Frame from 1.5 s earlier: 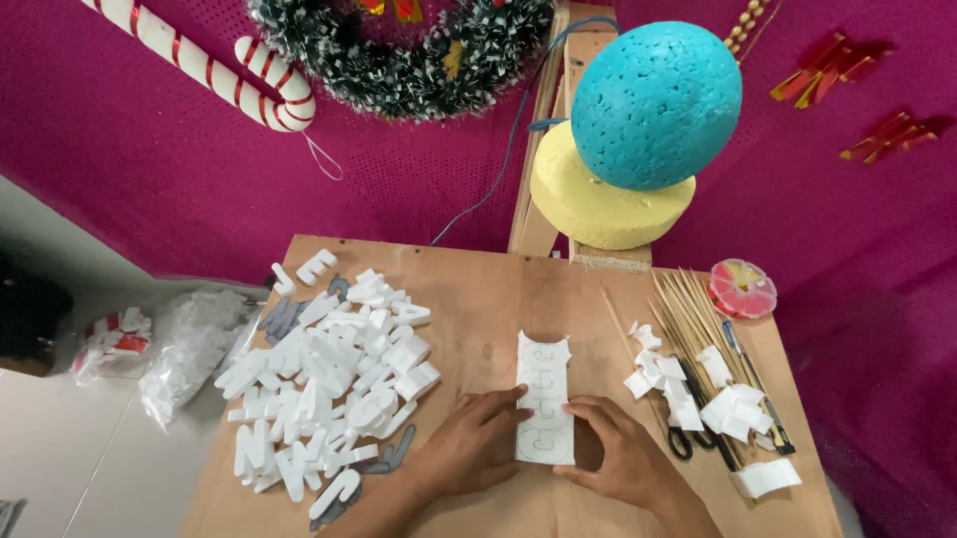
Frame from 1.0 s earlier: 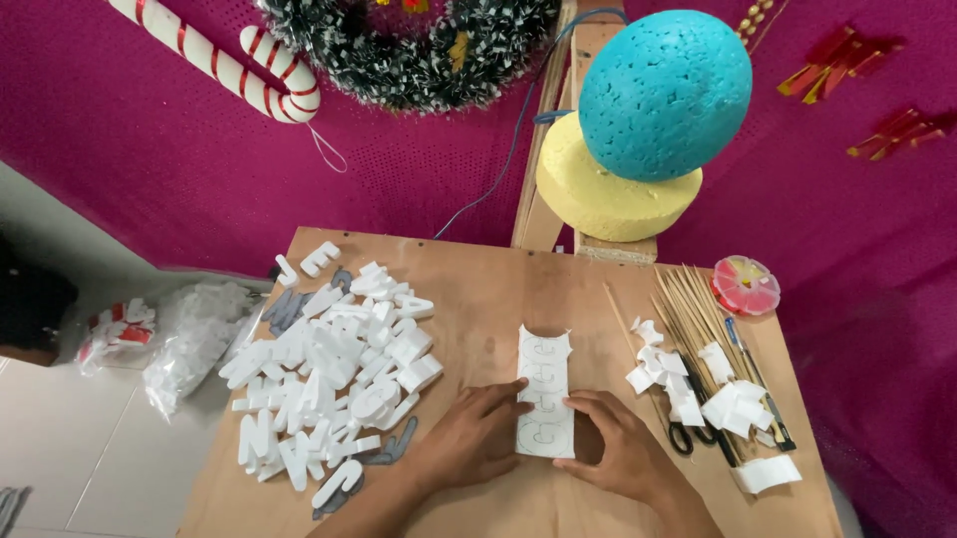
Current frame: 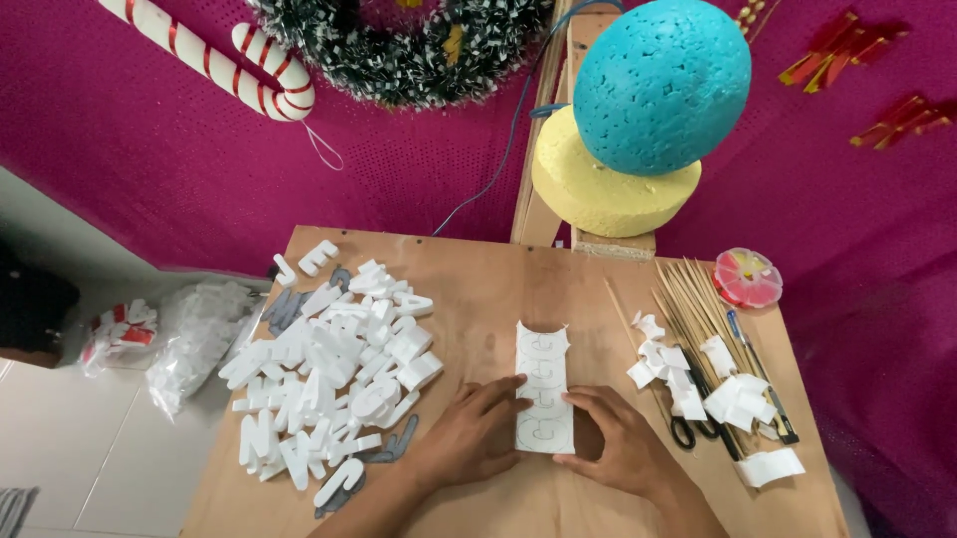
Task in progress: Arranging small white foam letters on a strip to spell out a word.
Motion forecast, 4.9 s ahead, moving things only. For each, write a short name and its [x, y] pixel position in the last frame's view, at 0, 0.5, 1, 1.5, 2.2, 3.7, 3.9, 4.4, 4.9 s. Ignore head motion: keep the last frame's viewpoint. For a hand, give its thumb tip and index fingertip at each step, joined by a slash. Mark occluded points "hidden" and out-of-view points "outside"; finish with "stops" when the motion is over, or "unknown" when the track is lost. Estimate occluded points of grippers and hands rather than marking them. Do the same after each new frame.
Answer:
right hand: [556, 459]/[563, 397] [554, 459]/[561, 397] [554, 460]/[561, 398] [555, 463]/[561, 400] [555, 465]/[562, 402] [555, 472]/[563, 409] [556, 471]/[564, 409] [556, 473]/[564, 409] [586, 419]/[572, 378]

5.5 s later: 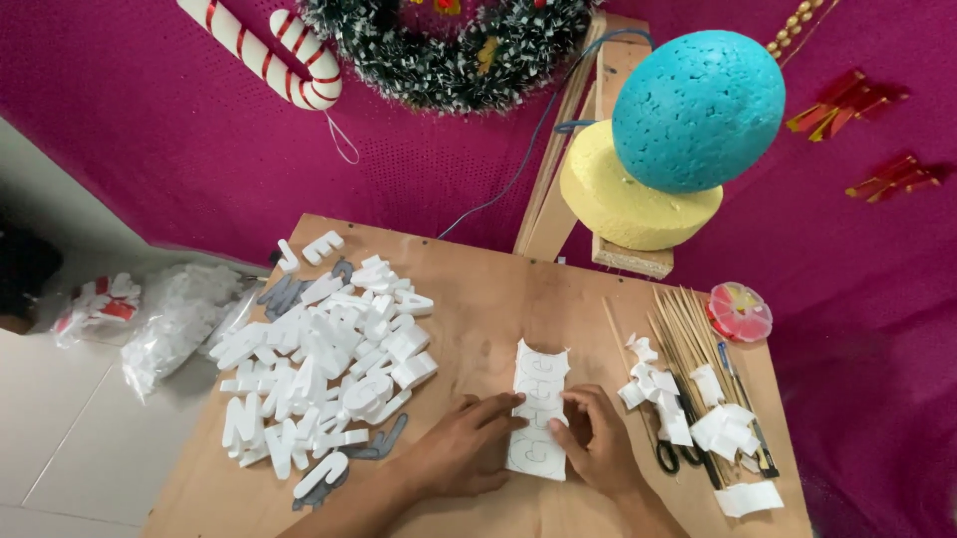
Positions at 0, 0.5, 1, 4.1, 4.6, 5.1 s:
left hand: [509, 477]/[524, 425] [508, 479]/[527, 424] [516, 477]/[528, 418] [486, 453]/[473, 440] [488, 431]/[465, 438] [495, 439]/[474, 447]
right hand: [554, 422]/[560, 400] [516, 497]/[531, 435] [518, 471]/[529, 438] [534, 473]/[534, 438] [521, 470]/[521, 436] [524, 461]/[522, 433]

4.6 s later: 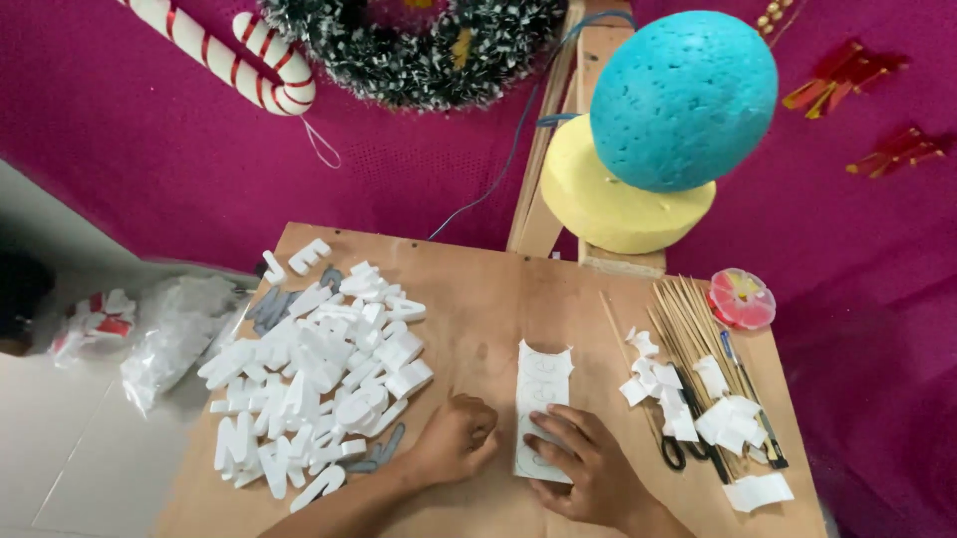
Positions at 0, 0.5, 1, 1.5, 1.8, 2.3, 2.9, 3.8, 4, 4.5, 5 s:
left hand: [494, 435]/[471, 444] [502, 442]/[481, 452] [504, 441]/[480, 451] [499, 445]/[483, 453] [498, 445]/[482, 452] [500, 444]/[480, 452] [500, 445]/[480, 453] [500, 444]/[480, 454] [500, 444]/[480, 453] [501, 444]/[480, 454] [512, 443]/[497, 437]
right hand: [529, 473]/[527, 439] [532, 463]/[528, 435] [534, 460]/[530, 433] [536, 463]/[531, 432] [539, 461]/[531, 432] [538, 459]/[532, 430] [542, 457]/[532, 427] stops

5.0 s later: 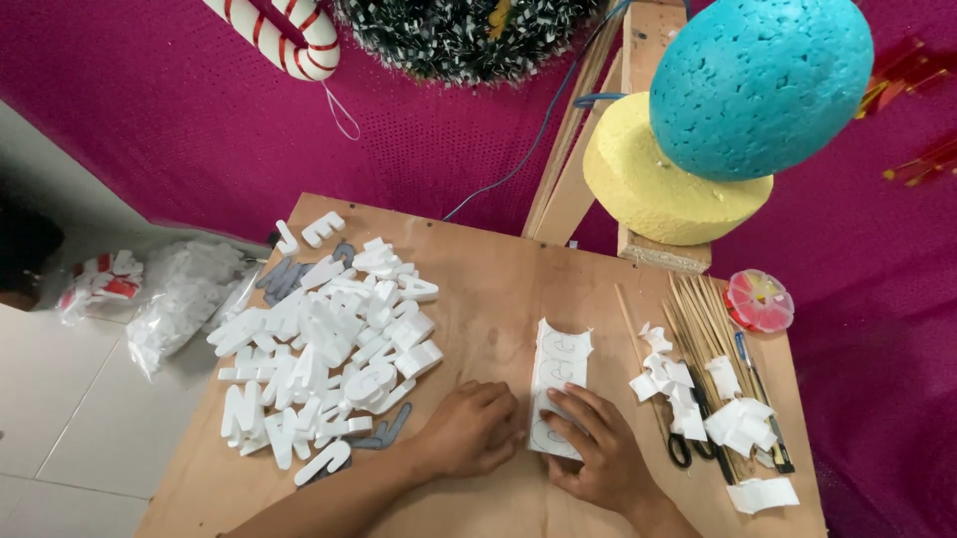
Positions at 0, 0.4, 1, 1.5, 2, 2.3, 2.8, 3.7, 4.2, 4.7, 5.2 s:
left hand: [518, 435]/[503, 428] [527, 455]/[537, 416] [537, 447]/[539, 416] [538, 445]/[539, 416] [531, 444]/[537, 415] [532, 441]/[538, 414] [532, 440]/[536, 413] stops
right hand: [547, 445]/[543, 415] [545, 444]/[547, 406] [543, 445]/[548, 408] [555, 465]/[571, 405] [568, 456]/[574, 411] [568, 453]/[574, 410] [568, 451]/[572, 408] [568, 447]/[571, 405] stops

